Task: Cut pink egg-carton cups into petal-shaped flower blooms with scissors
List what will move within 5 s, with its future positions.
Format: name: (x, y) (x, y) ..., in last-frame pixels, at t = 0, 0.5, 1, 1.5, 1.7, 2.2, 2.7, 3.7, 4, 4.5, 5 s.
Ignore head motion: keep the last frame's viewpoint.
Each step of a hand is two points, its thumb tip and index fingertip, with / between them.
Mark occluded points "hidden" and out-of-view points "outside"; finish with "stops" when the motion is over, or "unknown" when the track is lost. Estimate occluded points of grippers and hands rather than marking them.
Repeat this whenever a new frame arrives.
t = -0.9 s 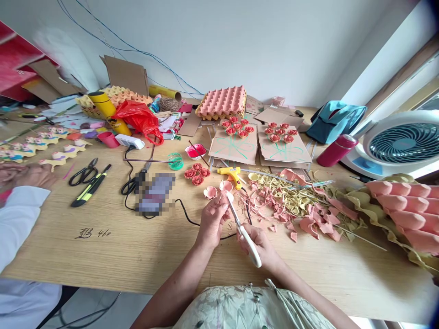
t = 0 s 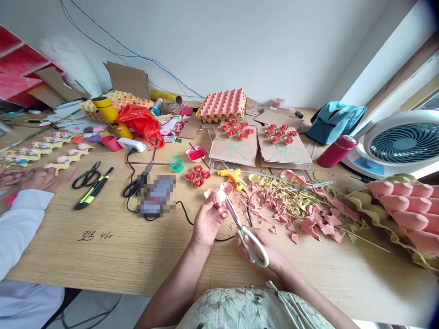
pink egg-carton cup: (219, 196) (225, 196) (225, 197) (226, 197) (229, 199) (230, 200) (231, 200) (230, 198) (230, 198) (230, 199) (223, 196)
left hand: (214, 200)/(215, 196) (224, 204)/(223, 198) (227, 207)/(226, 206) (226, 205)/(226, 199) (228, 205)/(227, 201) (229, 206)/(228, 208) (230, 211)/(229, 210) (229, 206)/(228, 207) (229, 206)/(228, 206) (228, 205)/(228, 204) (221, 203)/(223, 198)

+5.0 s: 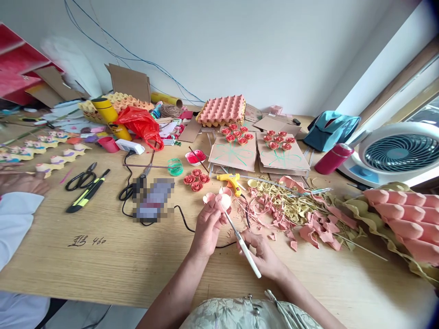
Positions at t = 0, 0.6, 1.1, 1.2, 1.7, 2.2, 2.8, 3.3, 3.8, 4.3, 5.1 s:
white-handled scissors: (241, 242) (241, 244) (240, 241) (240, 242) (241, 242) (242, 241) (242, 240) (242, 239) (243, 240) (253, 232) (249, 223)
pink egg-carton cup: (223, 202) (221, 208) (226, 203) (226, 204) (227, 204) (229, 204) (229, 204) (228, 203) (218, 199) (228, 201) (198, 204)
left hand: (221, 209)/(223, 204) (212, 207)/(217, 203) (225, 211)/(225, 206) (224, 212)/(225, 206) (227, 214)/(224, 213) (229, 214)/(227, 215) (229, 212)/(227, 213) (228, 210)/(227, 211) (220, 207)/(217, 207) (226, 211)/(224, 214) (195, 209)/(198, 210)
right hand: (236, 248)/(243, 254) (235, 251)/(241, 255) (237, 244)/(247, 251) (237, 245)/(246, 251) (237, 246)/(243, 250) (238, 245)/(244, 250) (237, 243)/(245, 252) (238, 242)/(248, 252) (237, 245)/(242, 252) (248, 237)/(247, 241) (247, 231)/(252, 237)

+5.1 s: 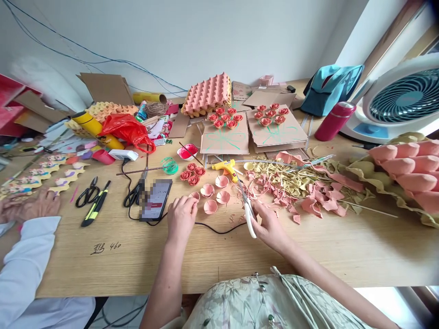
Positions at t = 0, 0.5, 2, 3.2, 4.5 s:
pink egg-carton cup: (211, 207) (211, 207) (211, 207) (211, 201) (235, 230)
left hand: (194, 203)/(197, 202) (190, 201)/(194, 199) (194, 210)/(199, 203) (213, 208)/(214, 210) (228, 230)/(229, 230)
right hand: (246, 215)/(251, 219) (246, 214)/(249, 219) (249, 214)/(251, 220) (246, 213)/(251, 217) (239, 236)/(240, 217)

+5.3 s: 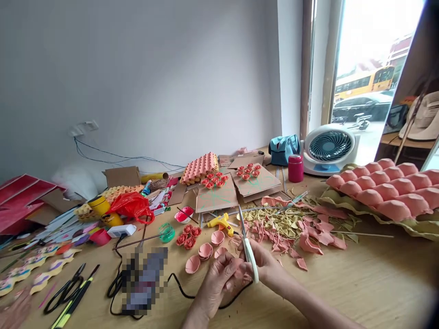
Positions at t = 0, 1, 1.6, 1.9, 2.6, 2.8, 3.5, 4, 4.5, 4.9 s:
white-handled scissors: (248, 247) (239, 256) (242, 257) (242, 259) (241, 261) (241, 261) (238, 264) stops
pink egg-carton cup: (238, 270) (220, 254) (219, 254) (218, 255) stops
left hand: (237, 261)/(234, 269) (223, 255)/(224, 256) (221, 254)/(222, 257) (223, 256)/(221, 256) (228, 260)/(225, 256) (228, 259)/(226, 258) (226, 260)/(224, 258) (224, 258)/(222, 259) stops
right hand: (240, 269)/(242, 256) (242, 269)/(248, 266) (245, 268)/(250, 262) (245, 271)/(250, 264) (243, 277)/(246, 260) (243, 279)/(246, 261) (241, 288)/(247, 266) stops

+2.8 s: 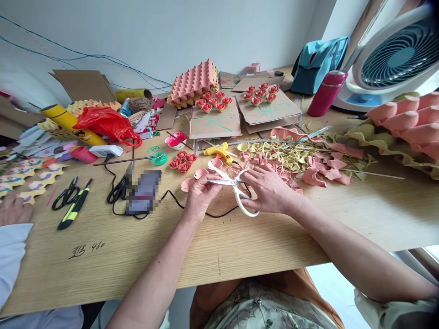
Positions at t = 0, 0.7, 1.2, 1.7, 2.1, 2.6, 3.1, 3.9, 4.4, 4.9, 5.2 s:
white-handled scissors: (237, 186) (235, 188) (235, 187) (235, 188) (235, 189) (235, 189) (235, 190) (235, 192) (242, 176) (242, 174) (248, 169)
pink egg-carton cup: (213, 179) (213, 179) (212, 179) (211, 178) (211, 179) (211, 179) (209, 178) (207, 180) (218, 183) (229, 202) (228, 190)
left hand: (226, 183)/(223, 182) (224, 183)/(221, 181) (222, 182)/(219, 182) (223, 183)/(219, 184) (224, 184)/(220, 185) (223, 184)/(219, 184) (221, 184)/(219, 185) (219, 189)/(215, 185) (221, 188)/(214, 193) (233, 199)/(229, 185) (236, 203)/(234, 175)
right hand: (237, 199)/(242, 186) (235, 206)/(243, 190) (237, 206)/(241, 189) (235, 207)/(241, 190) (235, 206)/(240, 190) (235, 208)/(241, 192) (237, 206)/(244, 196) (237, 206)/(247, 200) (242, 185)/(246, 188) (234, 202)/(235, 187) (235, 189)/(238, 178)

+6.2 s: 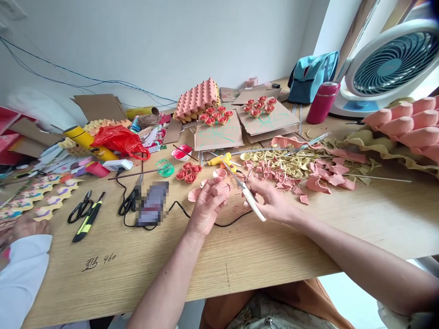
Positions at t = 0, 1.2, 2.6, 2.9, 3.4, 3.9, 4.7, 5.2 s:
white-handled scissors: (247, 194) (245, 205) (246, 204) (246, 204) (246, 205) (245, 199) (252, 181) (253, 177)
pink egg-carton cup: (222, 189) (220, 191) (220, 191) (219, 190) (217, 191) (219, 188) (233, 198) (231, 199)
left hand: (225, 196)/(220, 181) (227, 198)/(220, 191) (227, 197)/(217, 185) (225, 196)/(215, 184) (219, 193)/(209, 180) (217, 194)/(212, 180) (229, 197)/(226, 189) (225, 198)/(226, 189)
right hand: (240, 203)/(249, 202) (240, 217)/(242, 212) (241, 215)/(245, 212) (241, 216)/(247, 213) (240, 216)/(248, 215) (240, 210)/(247, 210) (239, 206)/(243, 191) (241, 195)/(245, 187)

